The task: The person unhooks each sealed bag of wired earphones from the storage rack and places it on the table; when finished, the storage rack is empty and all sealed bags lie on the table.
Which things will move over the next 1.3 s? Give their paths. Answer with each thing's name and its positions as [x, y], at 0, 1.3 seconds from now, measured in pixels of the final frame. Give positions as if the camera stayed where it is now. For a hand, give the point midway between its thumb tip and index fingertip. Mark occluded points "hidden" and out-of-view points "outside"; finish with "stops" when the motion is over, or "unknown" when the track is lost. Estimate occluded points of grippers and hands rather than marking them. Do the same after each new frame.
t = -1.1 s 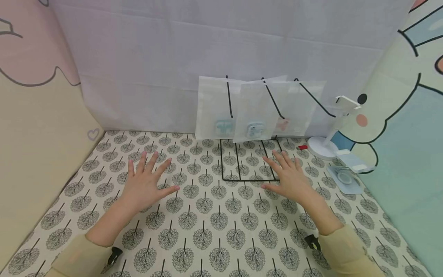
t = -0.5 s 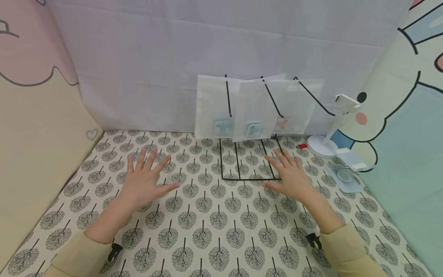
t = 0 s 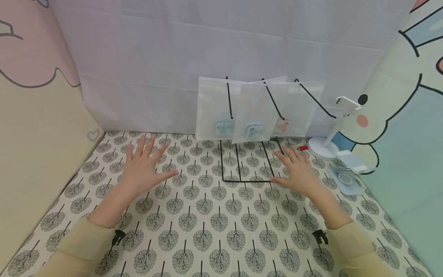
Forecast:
left hand: [171, 156] [199, 121]

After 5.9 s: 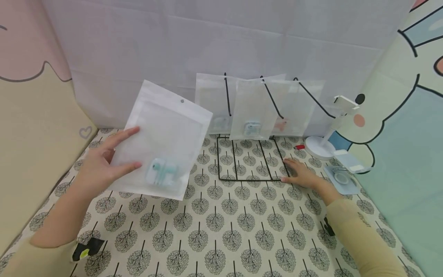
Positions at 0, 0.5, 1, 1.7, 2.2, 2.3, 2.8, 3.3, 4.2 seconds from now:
white sealed bag with teal earphones: [163, 141] [147, 141] [145, 146] [139, 150] stops
left hand: [139, 146] [127, 143] [130, 143] [124, 148] [123, 153] [122, 155] [120, 152] [138, 134] [191, 120]

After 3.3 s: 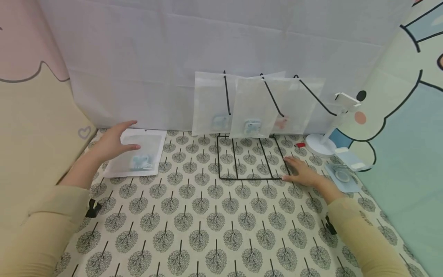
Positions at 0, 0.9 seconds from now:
left hand: [137, 134] [190, 119]

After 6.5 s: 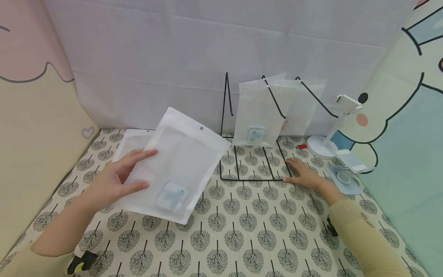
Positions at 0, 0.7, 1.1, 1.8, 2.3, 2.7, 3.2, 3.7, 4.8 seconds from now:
white sealed bag with pale blue earphones: [175, 165] [144, 201] [133, 210] [120, 223] [113, 224] stops
left hand: [151, 168] [123, 200] [113, 205] [106, 215] [98, 217] [95, 213] [116, 172] [161, 139] [230, 124]

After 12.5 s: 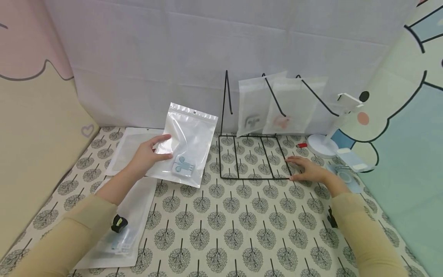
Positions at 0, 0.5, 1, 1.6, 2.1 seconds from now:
glossy sealed bag with blue earphones: [186, 145] [189, 152] [194, 155] [189, 155] [188, 156]
left hand: [170, 146] [178, 149] [180, 158] [174, 161] [174, 163]

